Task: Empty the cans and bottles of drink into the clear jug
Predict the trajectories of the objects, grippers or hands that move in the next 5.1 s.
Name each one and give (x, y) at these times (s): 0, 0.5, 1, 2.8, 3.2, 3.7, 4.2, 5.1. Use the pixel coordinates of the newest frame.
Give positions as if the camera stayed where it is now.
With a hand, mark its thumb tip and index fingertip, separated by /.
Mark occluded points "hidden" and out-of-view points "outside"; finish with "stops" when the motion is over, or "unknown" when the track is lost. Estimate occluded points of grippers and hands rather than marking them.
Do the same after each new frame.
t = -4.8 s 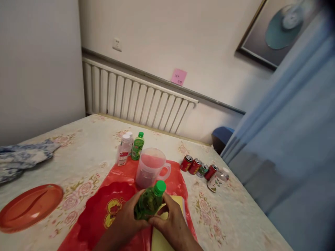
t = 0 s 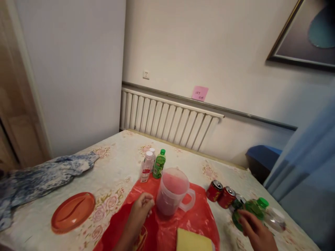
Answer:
clear bottle with red and white label: (147, 167) (147, 167) (144, 171) (147, 195) (147, 198) (147, 200) (150, 199) hidden
white bottle cap: (149, 154) (149, 154) hidden outside outside stops
left hand: (154, 201)/(153, 201) (139, 197)/(139, 197) (138, 197)/(137, 195) (145, 206)/(144, 187) (144, 208)/(145, 189) (143, 211)/(145, 191) (142, 213)/(145, 193) unknown
right hand: (241, 218)/(238, 214) (155, 161)/(152, 153) (146, 162)/(144, 159) outside (186, 201)/(188, 195) (184, 191)/(187, 197) (193, 180)/(199, 188) (181, 173)/(195, 176)

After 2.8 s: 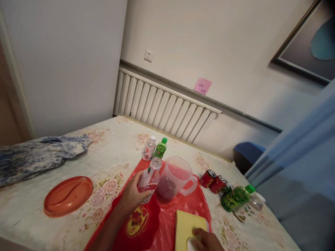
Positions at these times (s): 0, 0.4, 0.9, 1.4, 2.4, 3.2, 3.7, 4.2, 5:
clear bottle with red and white label: (149, 181) (149, 183) (149, 185) (152, 184) hidden (156, 185) stops
clear plastic jug: (173, 179) (174, 179) (174, 178) (186, 180) (191, 177) stops
left hand: (150, 190)/(147, 172) (149, 192)/(148, 174) (148, 195)/(149, 176) (147, 197)/(149, 178) unknown
right hand: (192, 234)/(193, 231) (190, 186)/(190, 181) (189, 177)/(191, 183) (202, 167)/(206, 175) (197, 159)/(208, 163) (195, 158)/(208, 160) stops

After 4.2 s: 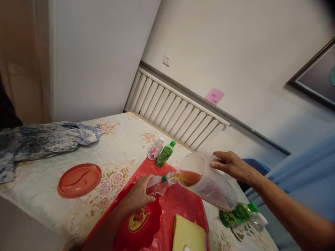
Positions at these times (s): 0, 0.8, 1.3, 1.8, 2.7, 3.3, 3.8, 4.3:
clear plastic jug: (207, 181) (206, 181) (206, 181) (204, 181) (185, 173) (184, 178) stops
white bottle cap: (187, 249) (187, 249) (187, 249) (187, 249) (187, 249) (187, 249) outside (187, 185)
right hand: (209, 163)/(218, 168) (208, 163)/(218, 167) (208, 163)/(217, 167) (208, 164)/(217, 168) (202, 173)/(203, 181) (201, 189)/(201, 188) outside (188, 191)/(183, 181)

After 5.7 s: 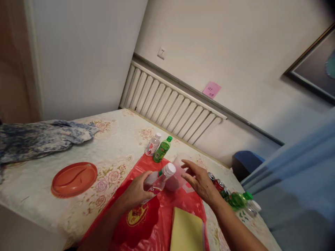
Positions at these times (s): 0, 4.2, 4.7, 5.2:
clear bottle with red and white label: (157, 183) (233, 195) (230, 194) (230, 194)
white bottle cap: (170, 169) (236, 185) (236, 189) (236, 189)
left hand: (152, 193)/(157, 175) (216, 206)/(214, 196) (210, 245)/(212, 236) (171, 196)/(172, 190)
right hand: (181, 173)/(180, 162) outside/(213, 249) unknown

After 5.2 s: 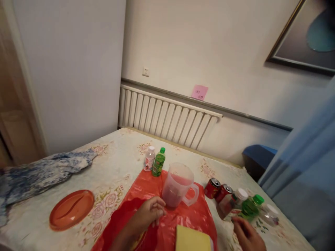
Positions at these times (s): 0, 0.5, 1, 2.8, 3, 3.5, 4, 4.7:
clear plastic jug: (176, 186) (176, 186) (176, 186) (176, 186) (176, 186) (177, 184) (185, 193) (184, 189)
green tea bottle: (159, 162) (159, 162) (158, 166) (147, 195) (148, 198) (148, 201) (151, 201) (152, 200)
left hand: (162, 215)/(164, 208) (147, 208)/(150, 202) (145, 203)/(146, 198) (144, 207)/(147, 187) (143, 211)/(147, 190) (139, 217)/(147, 194) (139, 220)/(148, 197) (138, 221)/(149, 198)
right hand: (235, 223)/(232, 221) (165, 155)/(163, 147) (160, 157)/(158, 155) (194, 203)/(196, 196) (188, 192)/(189, 194) (190, 175)/(195, 184) (192, 171)/(201, 180) (183, 170)/(195, 176)

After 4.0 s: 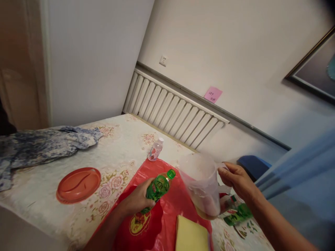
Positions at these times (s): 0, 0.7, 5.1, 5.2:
clear plastic jug: (201, 186) (204, 183) (206, 180) (205, 180)
right hand: (217, 167)/(222, 177) (213, 165)/(220, 172) (204, 163)/(213, 167) (204, 163)/(213, 167)

